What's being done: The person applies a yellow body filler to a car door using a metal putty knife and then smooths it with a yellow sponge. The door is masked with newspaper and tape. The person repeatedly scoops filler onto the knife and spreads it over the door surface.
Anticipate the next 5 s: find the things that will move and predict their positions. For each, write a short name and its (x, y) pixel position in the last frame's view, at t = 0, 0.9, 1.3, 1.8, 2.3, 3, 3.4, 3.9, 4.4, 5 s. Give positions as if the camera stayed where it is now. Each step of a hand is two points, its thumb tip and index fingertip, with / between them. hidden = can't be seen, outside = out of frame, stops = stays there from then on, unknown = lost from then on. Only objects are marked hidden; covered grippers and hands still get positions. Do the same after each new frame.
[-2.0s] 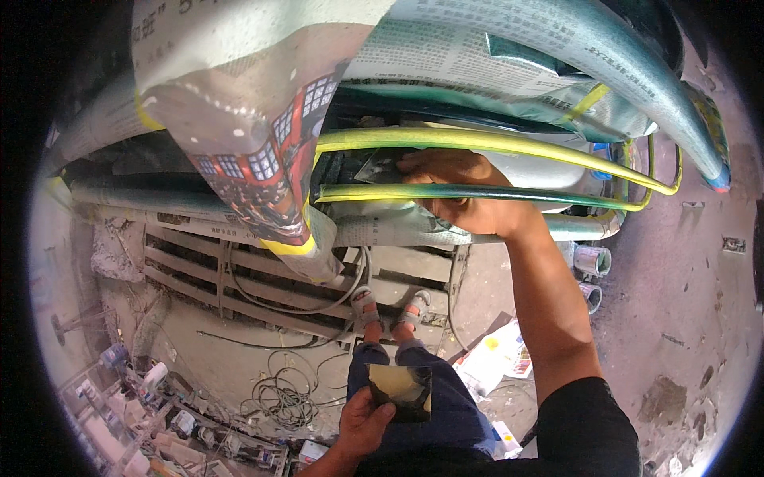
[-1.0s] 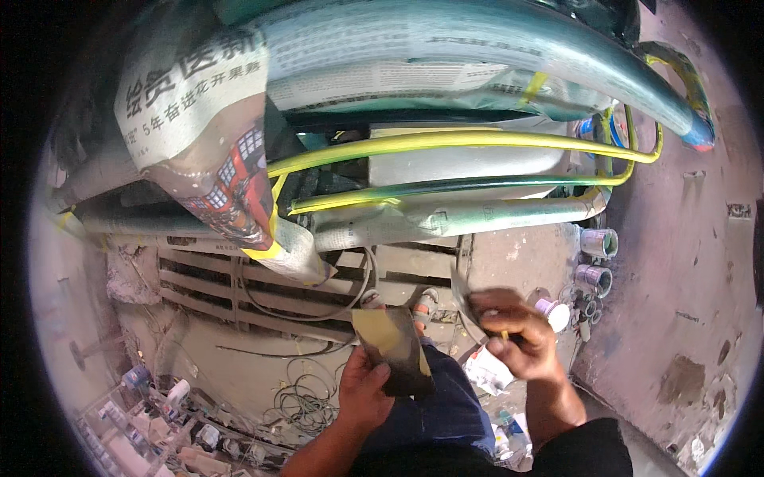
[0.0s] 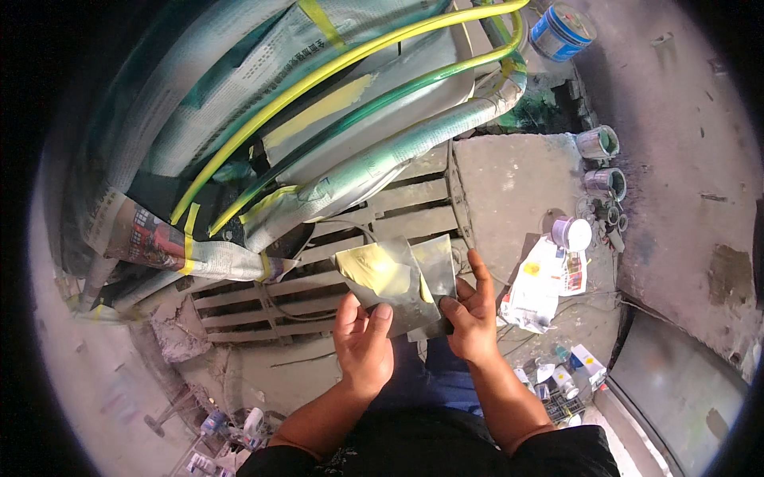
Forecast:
metal putty blade with a blob of yellow filler: (387, 286) (498, 254) (495, 254) (496, 248) (494, 251) (492, 256) (493, 262) (499, 265) (494, 266) (494, 269)
smeared metal putty scraper with dark grip: (437, 272) (539, 259) (534, 254) (535, 250) (533, 251) (531, 254) (531, 260) (538, 263) stops
left hand: (385, 308)/(373, 277) (329, 203)/(296, 182) (279, 167)/(264, 154) (278, 163)/(266, 154) (283, 173)/(269, 161) (290, 178)/(266, 168) (326, 172)/(309, 152) (334, 164)/(316, 144) (335, 169)/(323, 157) (319, 161)/(306, 151)
right hand: (447, 305)/(469, 253) (534, 285)/(541, 241) (531, 281)/(540, 240) (531, 277)/(540, 237) unknown

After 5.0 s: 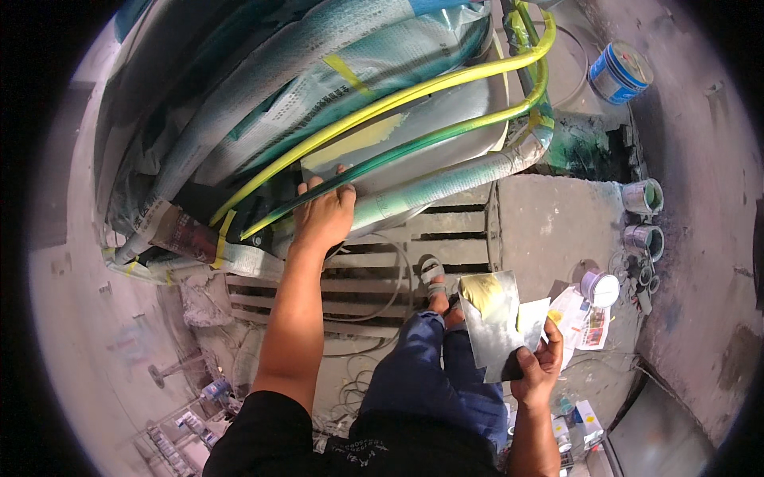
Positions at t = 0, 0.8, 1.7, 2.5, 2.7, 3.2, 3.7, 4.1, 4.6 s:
metal putty blade with a blob of yellow filler: (491, 320) (486, 322) (468, 313) (264, 413) (274, 459) outside outside outside outside
smeared metal putty scraper with dark grip: (531, 327) (526, 332) (514, 328) (401, 432) (373, 454) outside outside outside outside
left hand: (348, 189)/(340, 176) (372, 188)/(367, 176) (441, 335)/(444, 322) (268, 433)/(257, 405) (279, 472)/(276, 462) (347, 475)/(366, 473) outside outside outside
right hand: (521, 352)/(545, 318) (516, 356)/(540, 322) (504, 353)/(527, 317) (421, 451)/(442, 424) (395, 469)/(410, 450) outside outside outside outside

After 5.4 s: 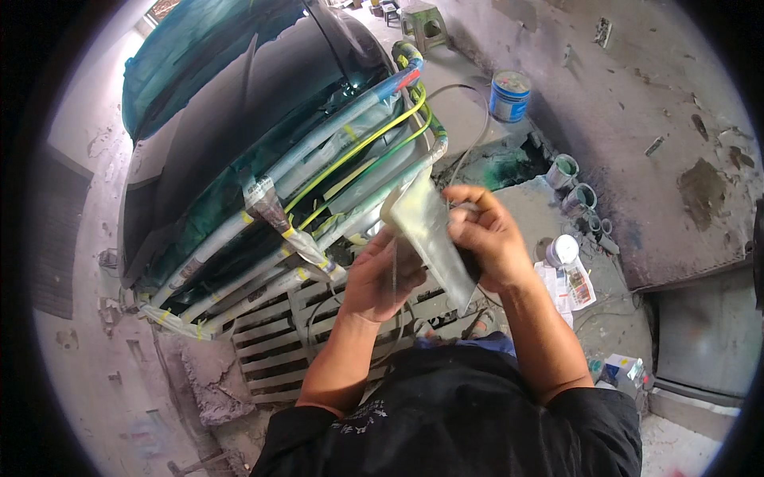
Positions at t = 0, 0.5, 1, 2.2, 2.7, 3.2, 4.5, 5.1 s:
metal putty blade with a blob of yellow filler: (402, 244) (417, 264) (416, 263) (496, 291) (472, 290) (473, 280) (436, 259) (434, 255)
smeared metal putty scraper with dark grip: (437, 242) (450, 235) (487, 278) (497, 271) (474, 275) (473, 261) (425, 238) (424, 231)
yellow rounded spreader pad: (540, 294) (540, 294) (540, 294) (540, 294) (539, 297) (545, 307) (461, 275) (451, 277)
left hand: (382, 255)/(403, 226) (397, 271)/(404, 245) (402, 270)/(408, 251) (493, 290)/(492, 284) (472, 287)/(468, 284) (468, 282)/(467, 279) (430, 263)/(432, 253) (430, 258)/(431, 247)
right hand: (454, 232)/(448, 195) (487, 259)/(474, 239) (505, 276)/(512, 234) (532, 306)/(534, 307) (539, 295)/(552, 298) (546, 308)/(548, 312) (463, 273)/(474, 258) (454, 278)/(465, 263)

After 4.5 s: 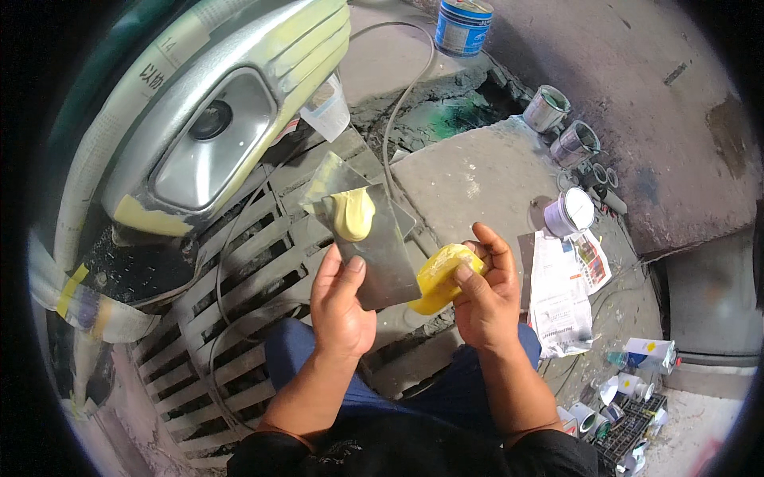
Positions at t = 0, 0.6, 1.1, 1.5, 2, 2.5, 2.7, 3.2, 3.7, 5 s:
metal putty blade with a blob of yellow filler: (372, 244) (365, 231) (382, 231) (392, 230) (401, 225) (392, 219) (401, 223) (400, 222) (392, 227) (386, 230)
smeared metal putty scraper with dark grip: (335, 186) (328, 168) (353, 158) (363, 150) (376, 143) (366, 139) (379, 141) (379, 141) (371, 145) (360, 149)
yellow rounded spreader pad: (445, 277) (421, 285) (446, 282) (441, 292) (451, 295) (451, 291) (447, 293) (447, 294) (447, 296) (465, 313)
left hand: (358, 259)/(361, 227) (357, 242)/(356, 212) (371, 240)/(373, 210) (382, 241)/(384, 208) (387, 235)/(391, 203) (382, 231)/(384, 198) (387, 234)/(391, 202) (382, 229)/(390, 199) (379, 235)/(386, 205) (371, 251)/(371, 218)
right hand: (460, 272)/(477, 226) (433, 291)/(455, 245) (460, 290)/(491, 243) (450, 300)/(483, 253) (454, 299)/(485, 258) (458, 297)/(487, 258) (453, 297)/(482, 257) (452, 298)/(476, 264) (455, 302)/(483, 261) (470, 259)/(467, 238)

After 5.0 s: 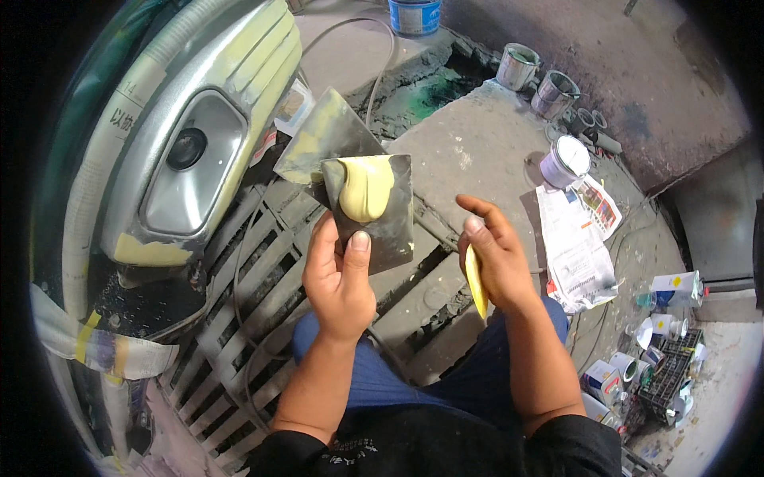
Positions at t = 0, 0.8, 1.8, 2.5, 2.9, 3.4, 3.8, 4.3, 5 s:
metal putty blade with a blob of yellow filler: (371, 211) (354, 215) (456, 231) (404, 231) (362, 239) (361, 238) (362, 225) (362, 222) (373, 223)
smeared metal putty scraper with dark grip: (327, 141) (313, 134) (447, 143) (390, 147) (328, 170) (313, 181) (318, 159) (315, 153) (333, 151)
yellow rounded spreader pad: (476, 280) (477, 284) (467, 309) (455, 280) (441, 267) (430, 266) (435, 268) (426, 281) (436, 315)
left hand: (361, 235)/(354, 204) (338, 238)/(334, 199) (423, 245)/(429, 208) (394, 262)/(396, 223) (351, 255)/(350, 223) (351, 249)/(348, 222) (352, 237)/(352, 212) (348, 233)/(348, 207) (361, 241)/(359, 212)
right hand: (465, 223)/(458, 204) (463, 224)/(440, 222) (428, 249)/(412, 250) (446, 226)/(434, 221) (449, 230)/(445, 209) (441, 256)/(453, 211) (438, 267)/(451, 218) (431, 274)/(437, 226) (415, 269)/(424, 225)

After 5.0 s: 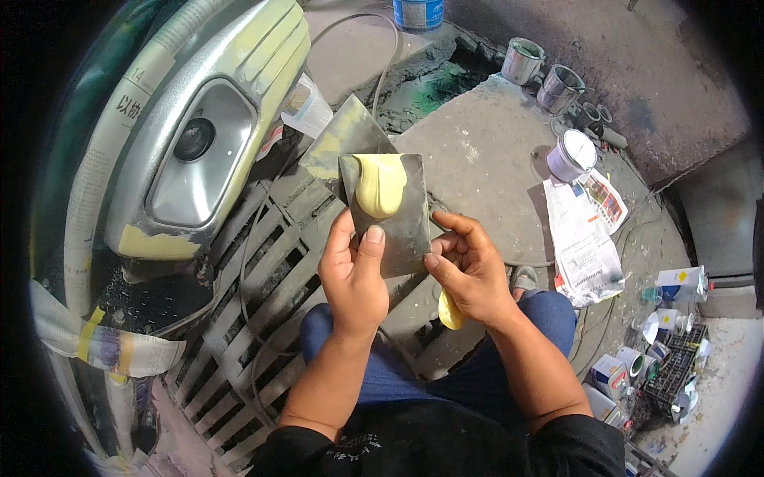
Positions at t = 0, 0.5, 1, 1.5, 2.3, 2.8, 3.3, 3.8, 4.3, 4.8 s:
metal putty blade with a blob of yellow filler: (387, 212) (372, 182) (415, 198) (398, 184) (364, 189) (350, 189) (334, 220) (302, 222) (396, 287) (389, 283)
smeared metal putty scraper with dark grip: (346, 138) (322, 121) (384, 140) (357, 135) (317, 152) (294, 146) (289, 155) (286, 165) (382, 250) (374, 242)
yellow rounded spreader pad: (451, 306) (445, 281) (459, 267) (447, 270) (454, 257) (423, 296) (375, 248) (376, 227) (270, 251) (179, 258)
left hand: (375, 230)/(372, 201) (372, 208)/(359, 184) (412, 219)/(397, 201) (403, 203)/(388, 194) (361, 207)/(351, 192) (339, 209)/(337, 190) (327, 264)/(318, 219) (301, 270)/(283, 233) (387, 303)/(388, 280) (382, 297)/(378, 274)
right hand: (430, 259)/(437, 215) (458, 226)/(471, 200) (486, 208)/(497, 187) (469, 220)/(484, 195) (451, 274)/(470, 219) (429, 289)/(436, 238) (397, 270)/(371, 257) (389, 243)/(380, 205) (288, 263)/(254, 232) (208, 289)/(191, 296)

